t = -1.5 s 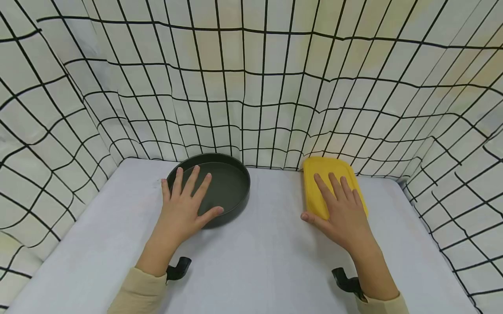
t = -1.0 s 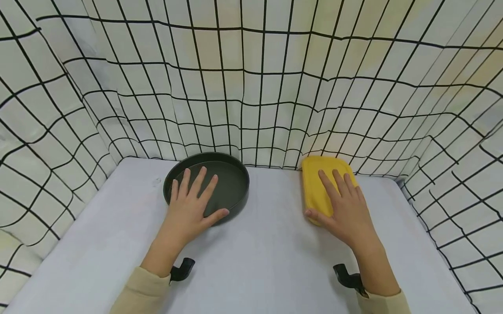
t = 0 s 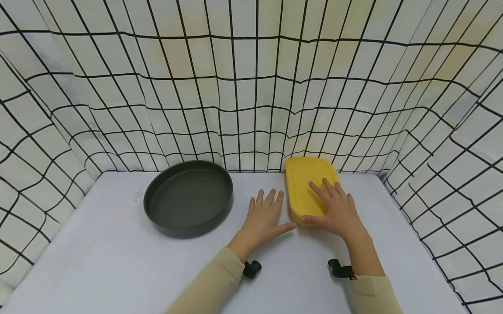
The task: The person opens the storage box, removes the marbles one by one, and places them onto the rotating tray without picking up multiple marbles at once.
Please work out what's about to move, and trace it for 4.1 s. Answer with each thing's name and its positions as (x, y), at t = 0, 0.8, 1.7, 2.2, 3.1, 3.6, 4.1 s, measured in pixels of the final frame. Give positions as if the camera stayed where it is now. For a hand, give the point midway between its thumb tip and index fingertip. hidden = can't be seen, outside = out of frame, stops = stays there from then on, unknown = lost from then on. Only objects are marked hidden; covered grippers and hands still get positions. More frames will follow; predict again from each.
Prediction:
right hand: (295, 200) (294, 205) (295, 201) (294, 210) (292, 212) (296, 207) (303, 194)

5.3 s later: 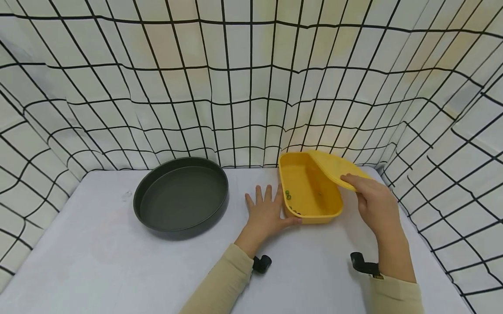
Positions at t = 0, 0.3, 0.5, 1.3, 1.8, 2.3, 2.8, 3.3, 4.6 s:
yellow plastic box lid: (340, 171) (349, 173) (356, 176) (360, 192) (359, 194) (358, 195) (362, 197) stops
right hand: (338, 181) (347, 183) (353, 184) (352, 213) (347, 213) (341, 200) (330, 188) (292, 188) (279, 211)

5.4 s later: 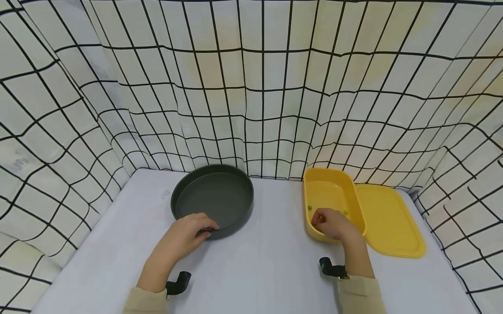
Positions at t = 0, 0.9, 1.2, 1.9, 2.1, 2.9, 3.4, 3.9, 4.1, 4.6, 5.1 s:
green glass marble: hidden hidden hidden (307, 198) (302, 196) (242, 205) hidden hidden hidden hidden hidden
right hand: (306, 226) (306, 225) (306, 220) (299, 194) (292, 194) (234, 200) (213, 205) (207, 206) (207, 207) (208, 210) (209, 206)

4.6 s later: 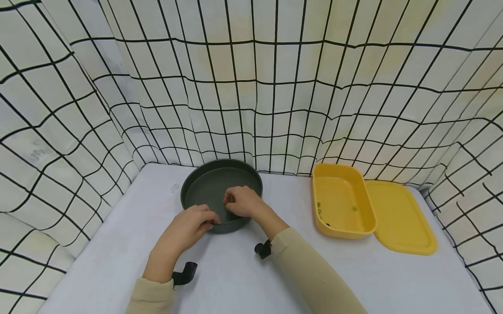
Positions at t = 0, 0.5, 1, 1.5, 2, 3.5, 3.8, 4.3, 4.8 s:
right hand: (217, 204) (218, 200) (240, 191) (275, 195) (301, 191) (311, 216) (312, 218) (312, 218) (311, 211)

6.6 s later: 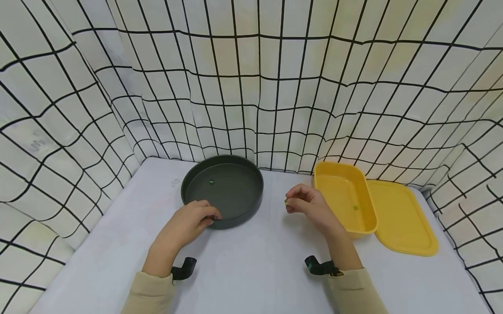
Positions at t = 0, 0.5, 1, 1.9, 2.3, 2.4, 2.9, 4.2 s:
yellow-green glass marble: (286, 201) (273, 210) (269, 212) (239, 200) hidden hidden hidden hidden
right hand: (277, 198) (265, 205) (260, 207) (231, 195) (220, 199) (220, 200) (220, 198) (293, 190)

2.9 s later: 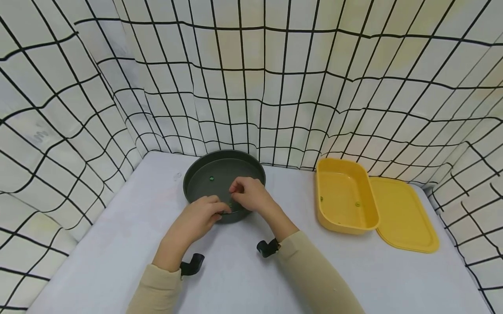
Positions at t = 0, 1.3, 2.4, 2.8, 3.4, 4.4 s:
left hand: (217, 215) (218, 214) (204, 212) (196, 213) stops
right hand: (223, 193) (296, 186) (313, 194) (312, 201) (313, 206) (315, 200)

